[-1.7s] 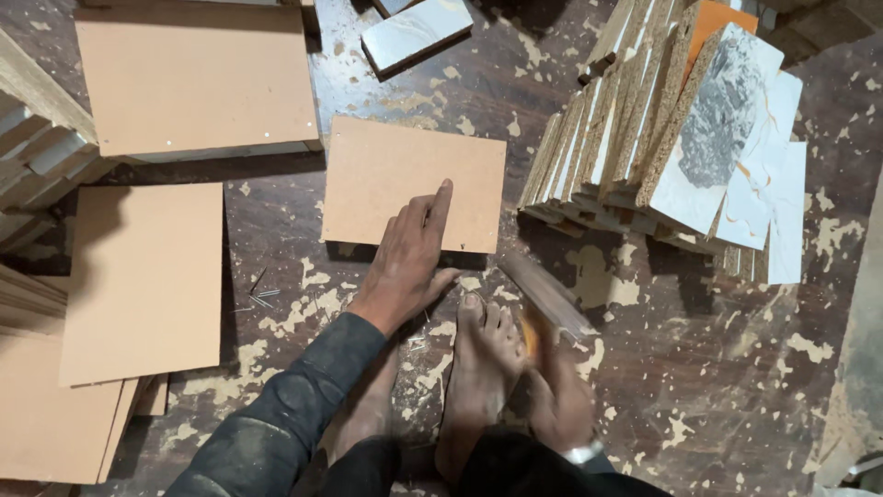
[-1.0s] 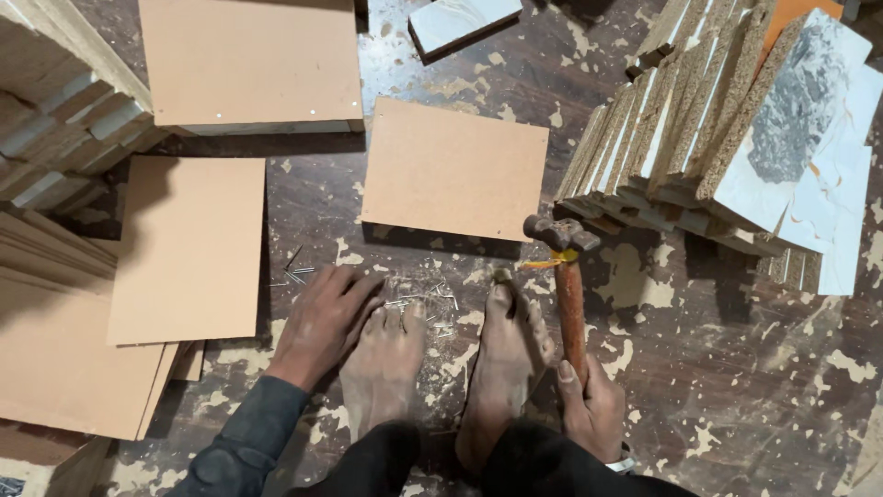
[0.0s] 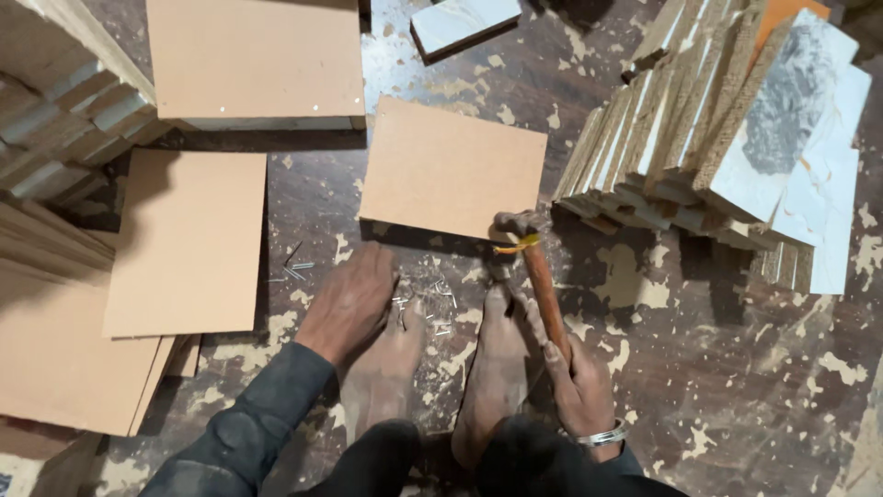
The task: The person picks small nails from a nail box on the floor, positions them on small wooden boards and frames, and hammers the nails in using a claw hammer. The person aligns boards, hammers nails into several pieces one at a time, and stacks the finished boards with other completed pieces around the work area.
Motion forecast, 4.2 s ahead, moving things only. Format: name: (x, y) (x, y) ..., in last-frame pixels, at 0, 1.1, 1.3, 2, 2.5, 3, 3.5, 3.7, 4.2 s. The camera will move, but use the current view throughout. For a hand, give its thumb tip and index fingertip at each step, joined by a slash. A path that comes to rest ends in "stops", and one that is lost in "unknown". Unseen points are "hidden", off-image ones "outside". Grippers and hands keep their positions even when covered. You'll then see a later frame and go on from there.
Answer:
hammer with wooden handle: (541, 283) (477, 268) (455, 266) (444, 254) (478, 252) (490, 272) (440, 293) (489, 255) (562, 335)
left hand: (378, 272)/(378, 266) (412, 238)/(417, 220) (412, 229)/(416, 216) (413, 231)/(417, 217) (420, 229)/(416, 214) (420, 242)/(397, 174) (414, 241)/(398, 174) (413, 243)/(398, 174) (403, 250)/(370, 175)
right hand: (552, 349)/(554, 336) (522, 340)/(526, 336) (514, 339)/(524, 337) (518, 341)/(523, 328) (537, 338)/(536, 336) (536, 345)/(526, 316) (515, 337)/(517, 317) (537, 324)/(533, 332) (579, 332)/(606, 319)

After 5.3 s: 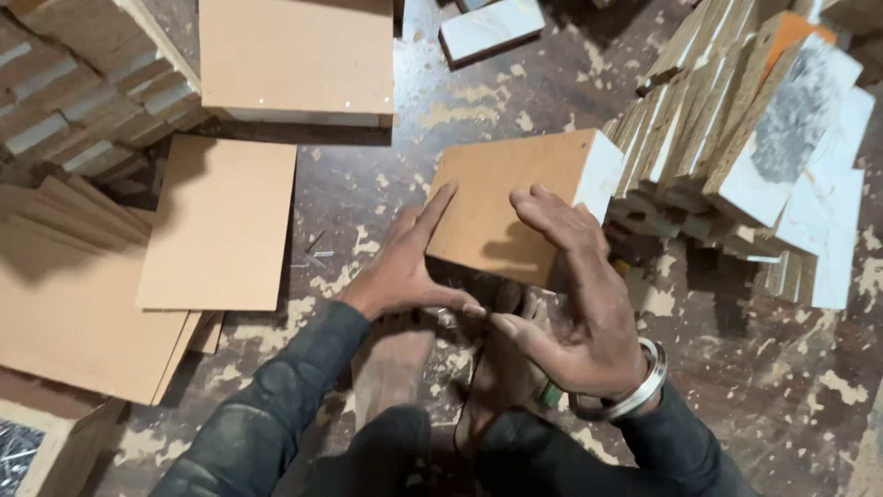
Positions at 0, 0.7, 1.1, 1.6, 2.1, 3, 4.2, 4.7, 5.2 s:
hammer with wooden handle: (617, 276) (617, 276) (617, 276) (617, 276) (617, 276) (571, 314) (569, 244) (617, 282) (558, 218)
small wooden box frame with tan panel and white sides: (521, 207) (499, 199) (502, 189) (521, 188) stops
small steel nail: hidden hidden hidden hidden hidden (421, 289) (476, 191) (474, 196) (468, 202)
left hand: (472, 305)/(452, 187) (431, 245)/(441, 169) (443, 239)/(442, 146) (393, 284)/(393, 270) (397, 289)/(407, 281) (405, 295)/(424, 281) (466, 191)/(465, 182) (462, 200)/(462, 184) (479, 219)/(457, 167)
right hand: (510, 321)/(529, 210) (517, 229)/(492, 148) (508, 226)/(509, 137) (605, 321)/(617, 304) (580, 354)/(614, 332) (588, 380)/(575, 356) (642, 368)/(635, 334) (652, 359)/(644, 340) (619, 339)/(617, 332)

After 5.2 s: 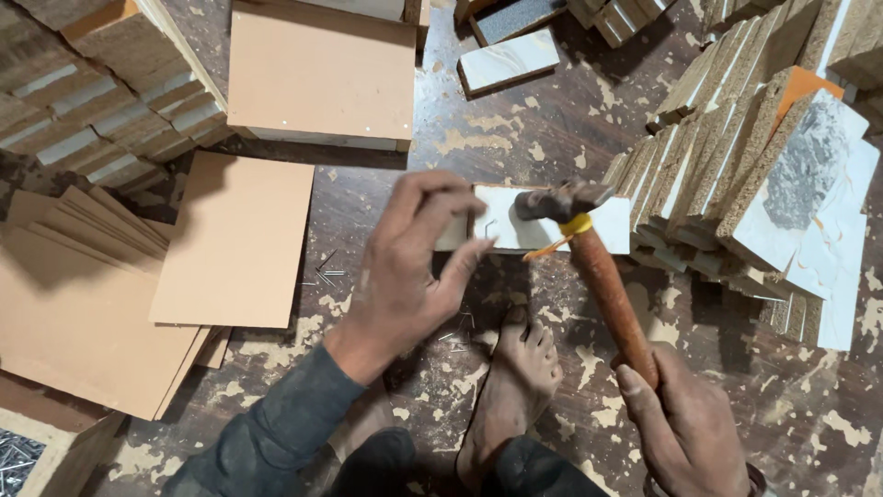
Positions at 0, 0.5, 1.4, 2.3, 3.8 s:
hammer with wooden handle: (604, 283) (593, 290) (662, 302) (727, 280) (733, 341)
left hand: (494, 250)/(475, 199) (517, 275)/(483, 177) (509, 263)/(480, 184) (514, 259)/(478, 181) (517, 263)/(483, 185)
right hand: (626, 373)/(624, 366) (604, 376)/(607, 363) (663, 389)/(654, 386) (710, 397)/(699, 406) (709, 410)/(698, 406)

